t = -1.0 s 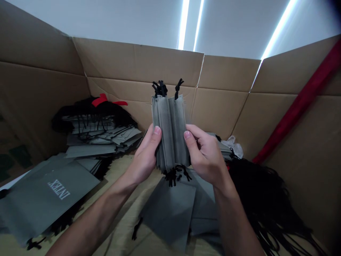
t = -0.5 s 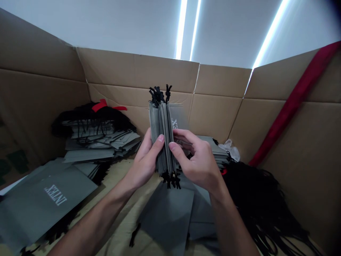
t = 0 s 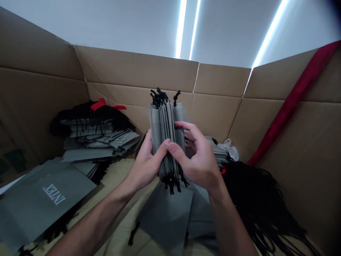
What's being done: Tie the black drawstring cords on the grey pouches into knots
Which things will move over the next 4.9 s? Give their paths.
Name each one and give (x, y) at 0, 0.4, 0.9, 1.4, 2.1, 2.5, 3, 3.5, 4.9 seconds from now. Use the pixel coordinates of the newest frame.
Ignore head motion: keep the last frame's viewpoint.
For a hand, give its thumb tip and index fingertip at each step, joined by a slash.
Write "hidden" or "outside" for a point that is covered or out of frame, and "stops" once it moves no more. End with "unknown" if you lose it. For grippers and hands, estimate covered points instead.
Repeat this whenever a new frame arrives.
stack of grey INTEX drawstring pouches: (166, 139) (168, 138) (173, 141) (175, 143) (180, 144) (182, 145) (183, 147) (182, 147) (146, 116)
left hand: (171, 137)/(167, 129) (174, 140)/(168, 128) (179, 148)/(174, 130) (173, 144)/(175, 127) (171, 143)/(176, 132) (169, 141)/(176, 130) (168, 143)/(180, 131) (177, 149)/(180, 128) (139, 131)/(132, 127)
right hand: (168, 142)/(172, 125) (177, 138)/(178, 121) (178, 138)/(182, 126) (179, 137)/(179, 127) (175, 140)/(187, 127) (186, 142)/(189, 124) (182, 141)/(193, 124) (183, 140)/(192, 118) (173, 137)/(190, 122)

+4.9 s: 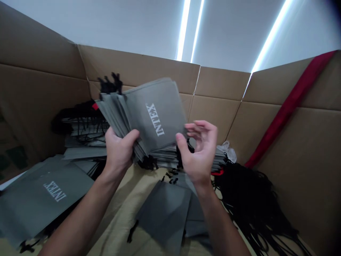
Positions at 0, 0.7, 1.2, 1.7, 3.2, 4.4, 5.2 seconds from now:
stack of grey INTEX drawstring pouches: (148, 117) (169, 122) (163, 127) (168, 127) (176, 131) (166, 128) (153, 126)
left hand: (141, 132)/(134, 128) (149, 124)/(150, 124) (131, 123)/(145, 122) (151, 126)/(147, 126) (160, 132)/(166, 133) unknown
right hand: (173, 138)/(191, 124) (160, 139)/(172, 131) (151, 146)/(161, 140) (150, 146)/(162, 137) (225, 136)/(209, 108) (176, 130)/(175, 126) (160, 136)/(170, 125)

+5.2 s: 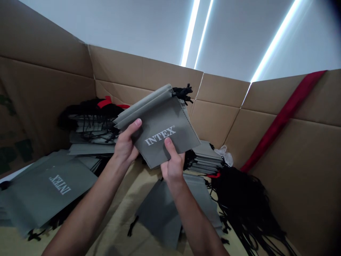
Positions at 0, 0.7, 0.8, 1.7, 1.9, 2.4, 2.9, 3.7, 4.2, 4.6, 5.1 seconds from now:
stack of grey INTEX drawstring pouches: (159, 128) (161, 131) (161, 131) (159, 133) (151, 131) (173, 153) (177, 160) (181, 161) (164, 173) (138, 185) (126, 189)
right hand: (166, 138)/(174, 128) (166, 140)/(168, 134) unknown

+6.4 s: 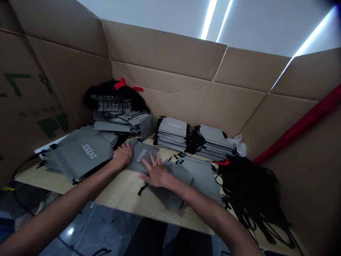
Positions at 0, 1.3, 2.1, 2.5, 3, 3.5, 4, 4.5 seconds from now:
stack of grey INTEX drawstring pouches: (141, 156) (146, 147) stops
grey drawstring pouch: (169, 188) (168, 186) (192, 155) (198, 145) (196, 145) (192, 139) (189, 151) (186, 148)
left hand: (134, 152)/(130, 148) (171, 164)/(168, 160) (179, 148)/(170, 149) (178, 128)/(173, 139) (177, 133)/(175, 137) (171, 123)/(168, 128) (196, 136)/(194, 133) (193, 128)/(193, 135)
right hand: (138, 176)/(142, 159) (179, 147)/(182, 145) (199, 135)/(200, 134) (215, 130)/(218, 130) (215, 130)/(220, 129) (217, 129)/(226, 127) (190, 139)/(188, 129) (193, 135)/(190, 132)

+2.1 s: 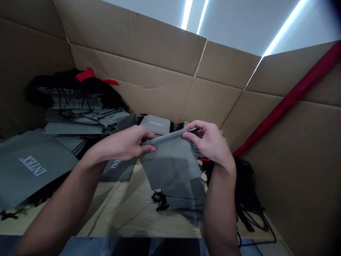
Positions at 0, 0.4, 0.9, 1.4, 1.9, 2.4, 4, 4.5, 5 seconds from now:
grey drawstring pouch: (170, 162) (178, 149) (176, 149) (170, 143) (166, 158) (162, 155) (195, 149) (201, 151) (189, 161)
grey drawstring pouch: (186, 193) (186, 193) (186, 193) (186, 193) (186, 193) (186, 193) (183, 184) (180, 171) (172, 139)
left hand: (160, 151)/(149, 153) (157, 127)/(152, 140) (156, 133)/(154, 138) (148, 122)/(146, 128) (177, 136)/(175, 132) (174, 127)/(174, 135) (179, 168)/(179, 164) unknown
right hand: (181, 134)/(183, 133) (198, 128)/(201, 128) (198, 128)/(202, 126) (200, 127)/(208, 125) (171, 140)/(169, 129) (175, 135)/(171, 132) (221, 115)/(220, 117) (231, 115)/(224, 116) (180, 135)/(179, 131)

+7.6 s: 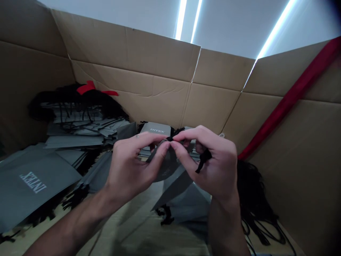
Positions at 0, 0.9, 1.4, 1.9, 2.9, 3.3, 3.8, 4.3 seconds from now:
grey drawstring pouch: (175, 185) (176, 197) (177, 198) (174, 193) (179, 196) stops
grey drawstring pouch: (163, 164) (159, 183) (164, 169) (164, 168) (165, 170) (163, 166) (162, 183) (168, 163)
left hand: (168, 143)/(171, 142) (167, 147)/(169, 146) (165, 152)/(167, 152) (167, 151)/(169, 153) (166, 154)/(171, 155) (167, 155)/(173, 157) (166, 158)/(169, 155) (168, 153)/(178, 153)
right hand: (176, 144)/(174, 145) (176, 151)/(173, 147) (176, 153)/(173, 149) (174, 152)/(170, 149) (176, 155)/(171, 152) (174, 155)/(171, 153) (175, 156)/(173, 153) (179, 152)/(177, 147)

